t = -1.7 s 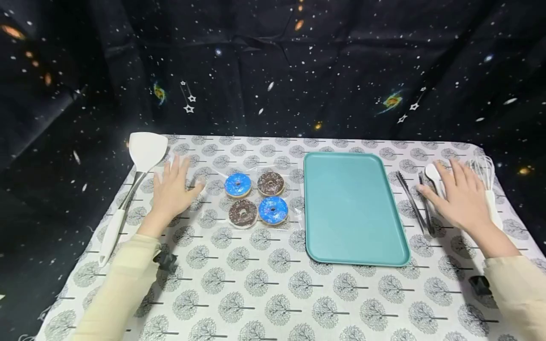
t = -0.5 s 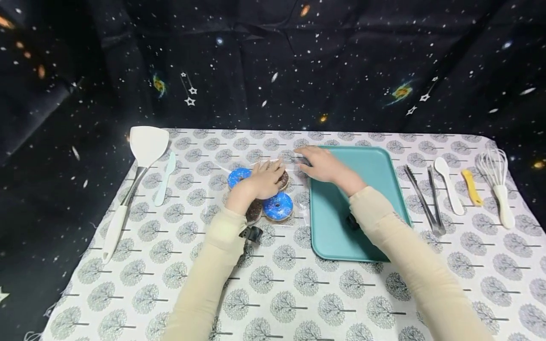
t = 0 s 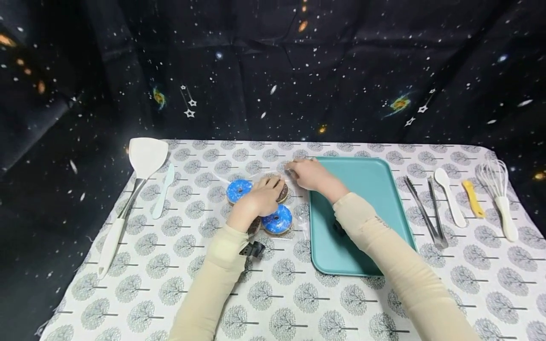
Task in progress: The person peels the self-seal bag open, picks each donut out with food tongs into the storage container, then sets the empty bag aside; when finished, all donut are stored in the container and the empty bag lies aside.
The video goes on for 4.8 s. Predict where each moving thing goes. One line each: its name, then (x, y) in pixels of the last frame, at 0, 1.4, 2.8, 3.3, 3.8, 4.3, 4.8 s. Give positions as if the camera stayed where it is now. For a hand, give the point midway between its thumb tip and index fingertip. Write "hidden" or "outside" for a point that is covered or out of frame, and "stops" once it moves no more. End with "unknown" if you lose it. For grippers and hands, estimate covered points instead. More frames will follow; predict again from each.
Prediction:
right hand: (286, 170) (300, 170) (304, 182) (294, 183) (292, 194) (306, 192) (292, 202)

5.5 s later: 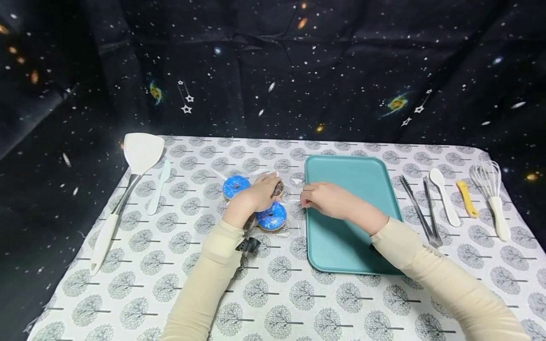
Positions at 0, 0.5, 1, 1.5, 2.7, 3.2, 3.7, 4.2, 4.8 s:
chocolate sprinkled donut: (274, 188) (274, 188) (274, 188) (274, 188) (273, 188) (267, 187) (260, 186) stops
chocolate sprinkled donut: (248, 222) (248, 222) (248, 222) (248, 222) (246, 221) (241, 220) (238, 219) (233, 216) (233, 216)
right hand: (300, 205) (291, 214) (297, 218) (293, 228) (309, 230) (306, 232) (315, 239) (316, 237) (356, 221)

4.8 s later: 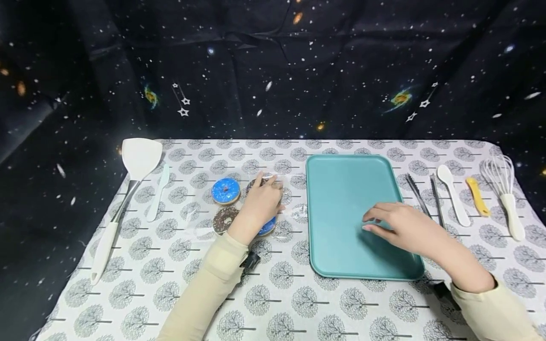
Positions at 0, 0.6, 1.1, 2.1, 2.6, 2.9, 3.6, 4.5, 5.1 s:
metal food tongs: (429, 202) (429, 202) (431, 210) (428, 197) (376, 199) (342, 202) (301, 215) (288, 219) (286, 219)
left hand: (281, 201) (281, 191) (280, 187) (279, 188) stops
right hand: (359, 224) (398, 221) (428, 208) (428, 204) (381, 199) (349, 196) (312, 208) (309, 213) (306, 212)

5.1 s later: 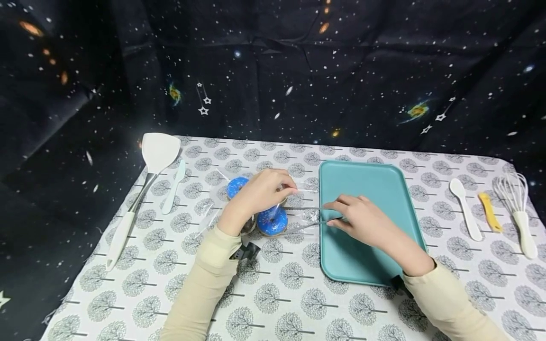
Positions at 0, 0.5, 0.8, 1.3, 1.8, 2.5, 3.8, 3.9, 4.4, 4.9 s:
metal food tongs: (313, 216) (311, 216) (310, 216) (311, 216) (347, 211) (396, 188) (389, 189) (382, 194) (345, 205) (321, 200)
blue frosted donut: (272, 221) (271, 221) (269, 220) (270, 220) (301, 210) (351, 178) (343, 173) stops
right hand: (321, 215) (319, 215) (316, 215) (318, 213) (354, 208) (398, 191) (391, 192) (386, 197) (350, 204) (325, 201)

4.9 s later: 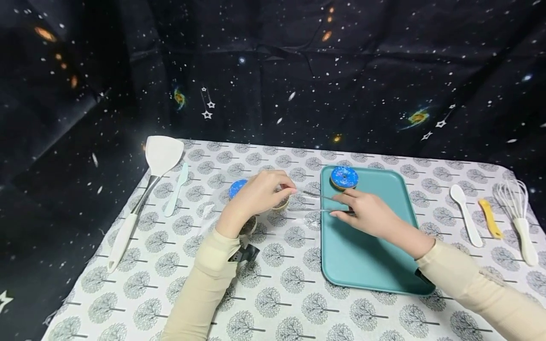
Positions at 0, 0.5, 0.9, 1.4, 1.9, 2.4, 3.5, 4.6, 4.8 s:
metal food tongs: (322, 204) (319, 205) (313, 203) (310, 201) (319, 206) (354, 208) (430, 203) (420, 209) (400, 214)
chocolate sprinkled donut: (279, 200) (279, 200) (278, 199) (275, 197) (281, 200) (310, 198) (385, 183) stops
right hand: (327, 205) (324, 208) (316, 204) (312, 204) (323, 209) (363, 213) (429, 209) (428, 216) (407, 218)

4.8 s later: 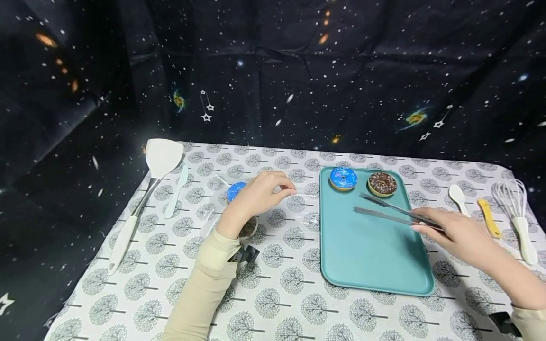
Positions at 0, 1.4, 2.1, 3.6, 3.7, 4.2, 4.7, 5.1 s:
metal food tongs: (398, 214) (292, 214) (287, 213) (275, 218) (276, 218) (297, 214) (331, 214) (371, 223)
chocolate sprinkled donut: (247, 226) (247, 226) (247, 226) (244, 224) (245, 224) (258, 218) (289, 213) (323, 218)
right hand: (405, 218) (300, 213) (302, 211) (285, 216) (286, 216) (303, 214) (338, 218) (378, 228)

